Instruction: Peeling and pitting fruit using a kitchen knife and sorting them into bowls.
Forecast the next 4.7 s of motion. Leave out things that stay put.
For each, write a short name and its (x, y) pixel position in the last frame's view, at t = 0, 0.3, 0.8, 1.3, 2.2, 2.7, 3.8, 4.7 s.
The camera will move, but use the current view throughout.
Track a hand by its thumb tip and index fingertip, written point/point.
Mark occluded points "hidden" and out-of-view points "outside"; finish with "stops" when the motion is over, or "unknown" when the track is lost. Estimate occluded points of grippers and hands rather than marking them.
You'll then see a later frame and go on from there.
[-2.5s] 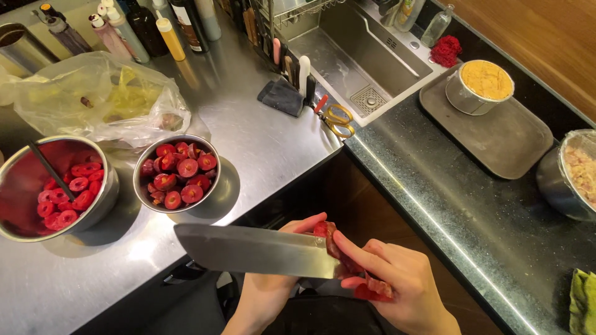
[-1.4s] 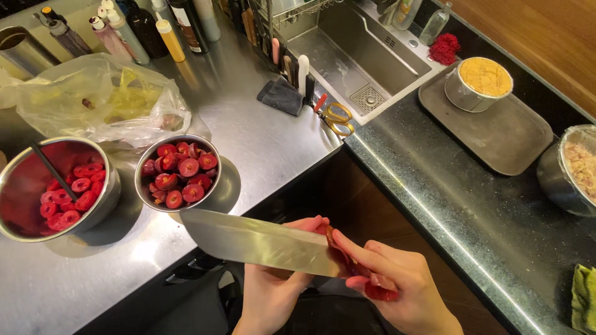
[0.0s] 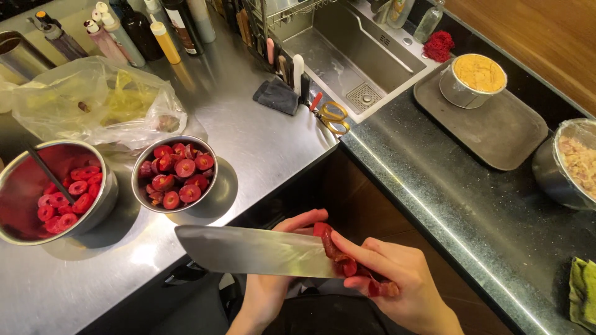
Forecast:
large kitchen knife: (275, 253) (274, 253) (274, 249) (275, 240) (326, 166) (268, 147) (267, 158) (221, 136)
red plum half: (320, 231) (320, 231) (321, 231) (324, 229) (130, 200) hidden hidden hidden
left hand: (309, 256)/(313, 218) (318, 264)/(316, 222) (315, 255)/(317, 218) (322, 268)/(316, 222) (142, 195)/(127, 185) (87, 194)/(68, 190) (130, 123)/(129, 114) (193, 172)/(210, 139)
right hand: (347, 283)/(338, 234) (336, 283)/(340, 228) (347, 279)/(345, 224) (338, 278)/(341, 231) (329, 204)/(343, 172) (265, 185)/(284, 161) (256, 197)/(279, 177) (235, 204)/(242, 170)

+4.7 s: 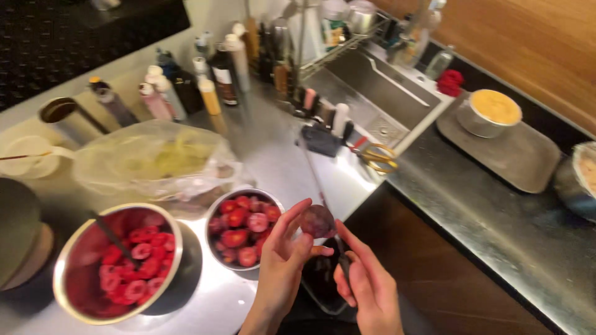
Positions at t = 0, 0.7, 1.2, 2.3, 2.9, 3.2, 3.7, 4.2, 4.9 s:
large kitchen knife: (321, 197) (420, 227) (421, 241) (421, 242) (421, 242) (431, 238) (433, 236) (430, 213) (369, 232)
dark red plum: (318, 221) (433, 263) (431, 270) (442, 278) (443, 282) (456, 291) (459, 289) (429, 280) hidden
left hand: (312, 236)/(310, 200) (444, 284)/(419, 247) (442, 291)/(413, 260) (447, 295)/(427, 269) (449, 297)/(426, 270) (462, 306)/(447, 281) (464, 303)/(446, 278) (427, 284)/(416, 262) (382, 250)/(387, 261)
right hand: (355, 263)/(342, 226) (479, 303)/(449, 258) (482, 313)/(444, 266) (477, 310)/(443, 263) (488, 324)/(445, 265) (495, 323)/(448, 262) (492, 314)/(445, 264) (444, 270)/(427, 261) (392, 261)/(404, 264)

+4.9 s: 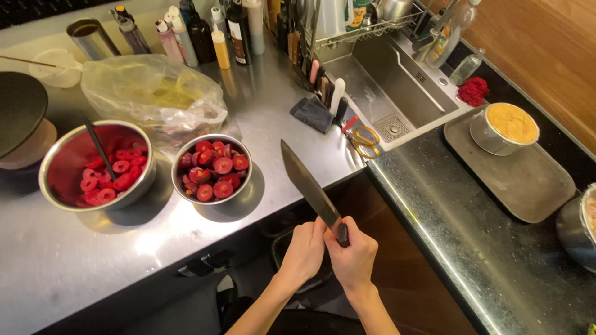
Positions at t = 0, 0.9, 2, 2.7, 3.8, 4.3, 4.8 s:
large kitchen knife: (315, 194) (296, 149) (251, 162) (316, 203) (306, 264) (305, 263) (316, 269)
dark red plum: hidden (273, 177) (289, 184) (341, 218) (352, 256) (355, 241) (358, 250)
left hand: (322, 215)/(329, 229) (188, 151)/(195, 149) (279, 185)/(285, 181) (335, 223)/(337, 214) (341, 256)/(358, 249) (348, 243)/(359, 233) (346, 252)/(360, 240)
right hand: (329, 227)/(339, 232) (287, 171)/(273, 183) (270, 209)/(296, 177) (356, 255)/(365, 216) (385, 306)/(368, 260) (368, 302)/(382, 244) (389, 312)/(385, 249)

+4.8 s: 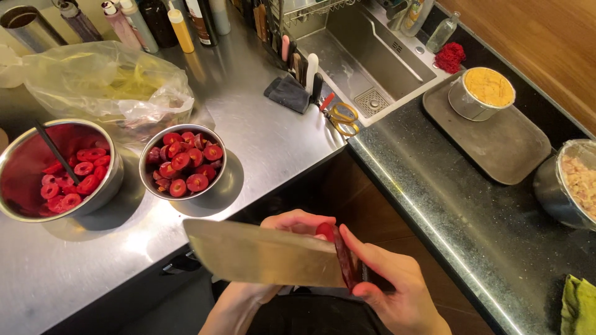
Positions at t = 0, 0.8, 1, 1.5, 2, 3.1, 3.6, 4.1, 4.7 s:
large kitchen knife: (279, 258) (281, 236) (271, 256) (272, 269) (282, 272) (270, 250) (269, 247) (272, 242) (267, 247)
dark red plum: (325, 233) (337, 224) (329, 230) (326, 242) (329, 247) (328, 225) (325, 234) (328, 233) (331, 221)
long red plum peel: (346, 262) (348, 257) (341, 265) (351, 279) (361, 287) (356, 280) (376, 289) (379, 283) (356, 282)
left hand: (312, 236)/(328, 222) (326, 254)/(332, 212) (318, 248)/(327, 217) (307, 248)/(322, 226) (306, 263)/(328, 240) (322, 233)/(331, 213) (306, 235)/(323, 221) (316, 240)/(331, 218) (322, 232)/(331, 207)
right hand: (353, 293)/(350, 230) (347, 285)/(355, 229) (341, 295)/(347, 233) (351, 301)/(348, 236) (358, 302)/(348, 247) (345, 279)/(348, 236) (353, 281)/(352, 233) (351, 283)/(345, 235) (348, 282)/(348, 228)

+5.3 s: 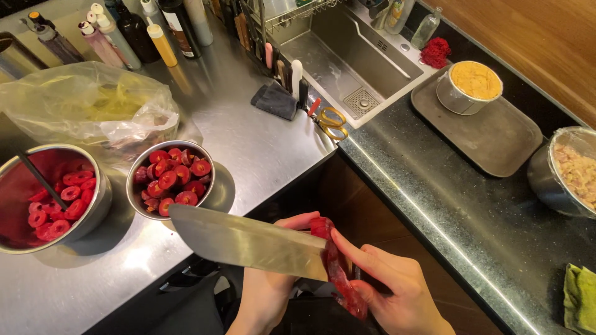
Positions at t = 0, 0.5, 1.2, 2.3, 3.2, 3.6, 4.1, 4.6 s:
large kitchen knife: (265, 247) (266, 245) (265, 249) (272, 246) (276, 251) (274, 234) (323, 185) (329, 192)
dark red plum: (320, 228) (321, 231) (321, 231) (324, 229) (327, 230) (323, 229) (282, 227) (203, 225)
long red plum peel: (343, 284) (341, 279) (342, 273) (343, 270) (347, 272) (341, 270) (340, 256) (301, 244)
left hand: (311, 248)/(314, 218) (319, 258)/(312, 221) (308, 246)/(324, 213) (320, 251)/(327, 212) (320, 252)/(327, 216) (323, 260)/(315, 223) (281, 239)/(271, 214) (206, 231)/(198, 212)
right hand: (342, 287)/(340, 233) (344, 287)/(340, 232) (345, 281)/(341, 232) (351, 282)/(342, 232) (345, 283)/(345, 229) (340, 281)/(340, 229) (342, 238)/(335, 213) (341, 232)/(337, 203)

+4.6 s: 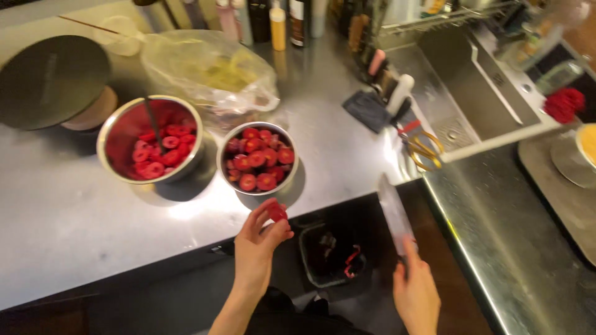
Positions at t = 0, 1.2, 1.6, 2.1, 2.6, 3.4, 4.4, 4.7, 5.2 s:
large kitchen knife: (397, 221) (382, 170) (392, 183) (356, 136) (477, 232) (433, 224) (396, 220) (400, 217) (404, 218)
small purple plum: hidden hidden hidden (297, 166) (417, 268) (410, 263) (396, 245) (394, 245) (402, 256)
left hand: (279, 220)/(274, 199) (216, 98)/(216, 94) (219, 101)/(219, 97) (279, 171)/(280, 135) (405, 281)/(411, 269) (372, 246)/(388, 255) (398, 261)/(392, 231) (396, 260)/(388, 233) (403, 274)/(396, 238)
right hand: (397, 265)/(403, 236) (350, 211)/(378, 202) (356, 226)/(385, 219) (321, 182)/(303, 193) (419, 271)/(404, 261) (408, 270)/(412, 256) (418, 297)/(415, 250) (423, 301)/(414, 249) (426, 298)/(417, 251)

